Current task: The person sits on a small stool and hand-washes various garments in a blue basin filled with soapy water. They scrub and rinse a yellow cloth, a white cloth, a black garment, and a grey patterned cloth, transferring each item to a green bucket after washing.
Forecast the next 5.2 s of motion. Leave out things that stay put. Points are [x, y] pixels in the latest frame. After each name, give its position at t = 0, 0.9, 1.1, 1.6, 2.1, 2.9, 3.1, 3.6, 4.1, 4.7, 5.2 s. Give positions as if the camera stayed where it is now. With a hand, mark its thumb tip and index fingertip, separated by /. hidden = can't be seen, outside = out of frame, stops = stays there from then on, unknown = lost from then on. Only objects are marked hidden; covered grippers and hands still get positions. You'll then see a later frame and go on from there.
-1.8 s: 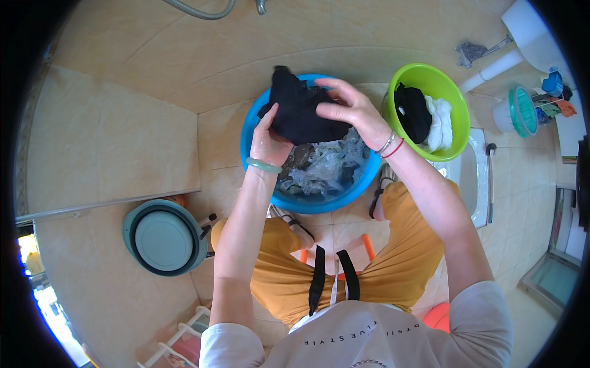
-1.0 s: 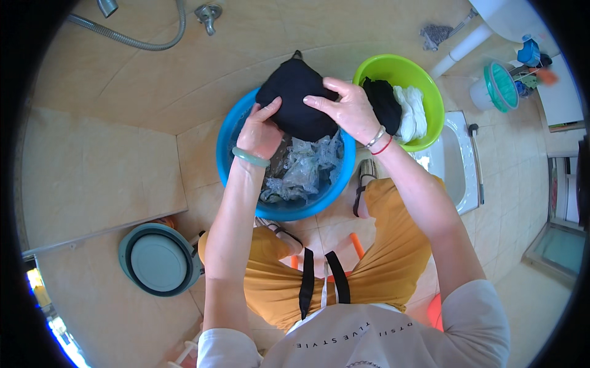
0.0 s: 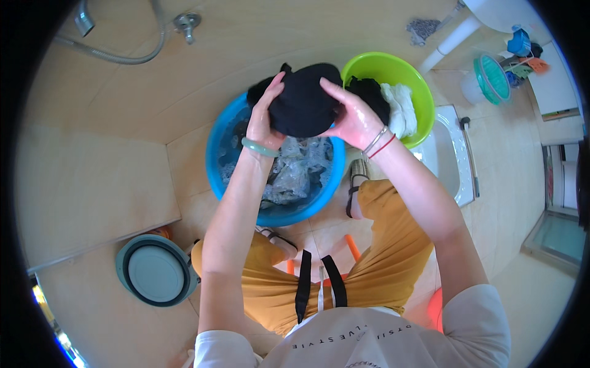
black garment: [302, 99] [381, 82] [373, 77] stops
dark brown garment: [258, 143] [258, 143] [258, 143] [258, 143] [267, 136] [256, 140] [249, 146] [271, 145] [268, 140] [247, 144] [228, 143]
left hand: [280, 84]/[287, 73] [376, 89]/[369, 79] [362, 75]/[360, 70] [266, 169]/[250, 147] [273, 182]/[263, 162] [267, 152]/[265, 138] [283, 172]/[282, 148] [285, 184]/[293, 175] [264, 144]/[253, 138] [239, 138]/[259, 133] [238, 136]/[247, 130]
right hand: [325, 85]/[315, 84] [390, 77]/[383, 81] [386, 73]/[379, 81] [273, 175]/[264, 147] [288, 174]/[285, 161] [292, 124]/[285, 144] [277, 121]/[262, 137] [278, 135]/[269, 126] [279, 171]/[266, 151] [262, 160]/[247, 147] [242, 185]/[222, 163]

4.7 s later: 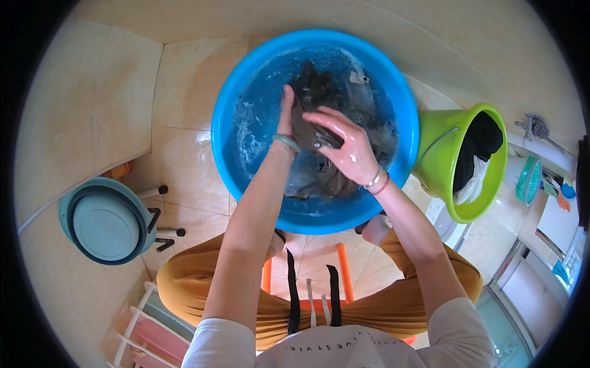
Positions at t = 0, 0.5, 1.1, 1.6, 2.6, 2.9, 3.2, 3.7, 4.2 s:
dark brown garment: [315, 115] [316, 123] [321, 129] [314, 123] [322, 125] [329, 117] [318, 135] [347, 132] [321, 96]
left hand: [292, 85]/[318, 90] [309, 95]/[329, 95] [299, 101]/[309, 100] [303, 109]/[290, 92] [317, 104]/[343, 102] [310, 104]/[329, 100] [304, 111]/[316, 107] [289, 104]/[286, 96] [309, 110]/[293, 88]
right hand: [320, 146]/[312, 118] [287, 186]/[278, 146] [330, 103]/[330, 97] [321, 117]/[326, 94] [276, 181]/[280, 163] [282, 148]/[295, 145] [322, 107]/[329, 110] [391, 95]/[376, 91] [332, 126]/[341, 101]

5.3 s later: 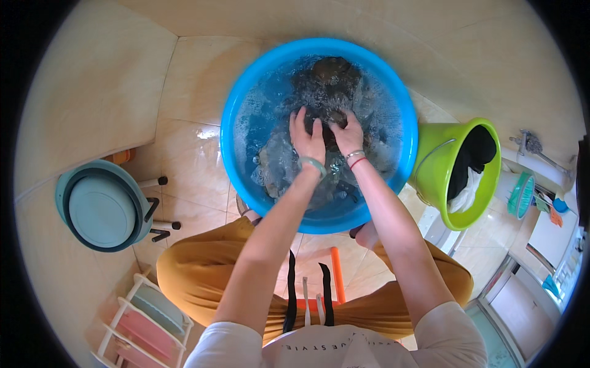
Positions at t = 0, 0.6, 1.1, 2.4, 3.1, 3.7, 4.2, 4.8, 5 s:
dark brown garment: [327, 95] [336, 143] [344, 153] [366, 170] [362, 181] [354, 204] [349, 203] [340, 194] [346, 162]
left hand: [314, 121]/[300, 111] [303, 121]/[348, 113] [332, 128]/[367, 134] [371, 118]/[387, 135] [372, 126]/[391, 130] [415, 183]/[404, 159] [395, 182]/[376, 158] [379, 166]/[364, 151] [349, 111]/[374, 119]
right hand: [329, 122]/[340, 109] [345, 200]/[351, 181] [404, 142]/[365, 129] [382, 111]/[397, 86] [439, 119]/[406, 83] [390, 124]/[403, 118] [355, 117]/[371, 123] [352, 118]/[359, 106] [345, 212]/[350, 150]

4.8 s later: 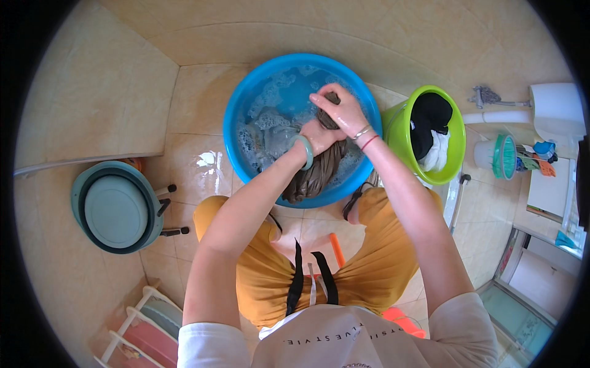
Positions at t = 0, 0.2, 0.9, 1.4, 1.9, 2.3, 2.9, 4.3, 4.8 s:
dark brown garment: [321, 161] [319, 131] [337, 100] [330, 94] [352, 132] [361, 167] [353, 190] [387, 109] [439, 130]
left hand: [346, 133]/[335, 129] [312, 93]/[333, 98] [316, 79]/[325, 78] [350, 100]/[347, 85] [363, 144]/[362, 114] [367, 156]/[374, 144] [353, 180]/[365, 170] [382, 91]/[368, 84] [427, 138]/[422, 112]
right hand: [317, 98]/[322, 92] [314, 141]/[308, 99] [378, 86]/[366, 83] [355, 93]/[341, 89] [341, 103]/[329, 100] [327, 101]/[323, 115] [312, 123]/[319, 136] [398, 142]/[404, 114] [431, 158]/[448, 133]

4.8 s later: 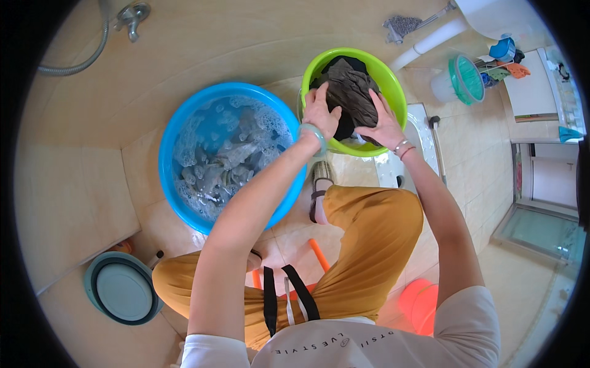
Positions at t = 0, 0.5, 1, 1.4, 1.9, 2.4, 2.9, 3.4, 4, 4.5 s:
grey patterned cloth: [226, 166] [226, 166] [226, 166] [234, 173] [217, 165] [210, 166] [206, 172] [228, 163] [225, 155] [215, 162]
left hand: [343, 109]/[327, 84] [326, 128]/[331, 104] [235, 188]/[211, 161] [232, 193]/[217, 168] [201, 160]/[223, 153] [205, 172]/[216, 164] [207, 160]/[213, 157] [233, 174]/[215, 154] [213, 150]/[231, 144] [208, 157]/[218, 149]
right hand: [363, 126]/[370, 89] [353, 130]/[355, 97] [252, 178]/[240, 143] [260, 176]/[247, 157] [223, 168]/[225, 166] [193, 215]/[195, 200] [208, 156]/[213, 156] [251, 155]/[253, 134] [227, 160]/[235, 152] [197, 204]/[203, 194]

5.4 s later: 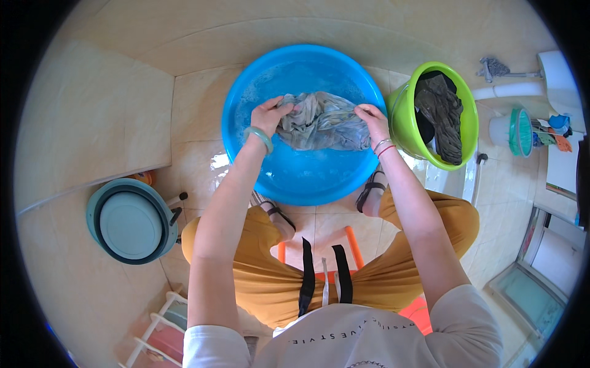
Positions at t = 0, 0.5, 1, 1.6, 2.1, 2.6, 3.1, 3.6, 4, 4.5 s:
grey patterned cloth: [323, 121] [328, 110] [313, 107] [300, 114] [319, 107] [306, 86] [316, 103] [333, 122] [338, 117] [317, 117]
left hand: [291, 103]/[285, 98] [327, 132]/[314, 110] [295, 88]/[308, 92] [283, 73]/[301, 85] [256, 90]/[246, 86] [315, 108]/[313, 98] [288, 58]/[318, 71] [294, 114]/[277, 111] [313, 98]/[311, 95] [312, 100]/[311, 84]
right hand: [356, 107]/[356, 109] [353, 92]/[347, 88] [334, 108]/[333, 97] [345, 86]/[345, 91] [384, 59]/[380, 63] [343, 45]/[334, 33] [347, 109]/[345, 109] [377, 77]/[359, 78] [359, 95]/[353, 89] [336, 103]/[342, 93]

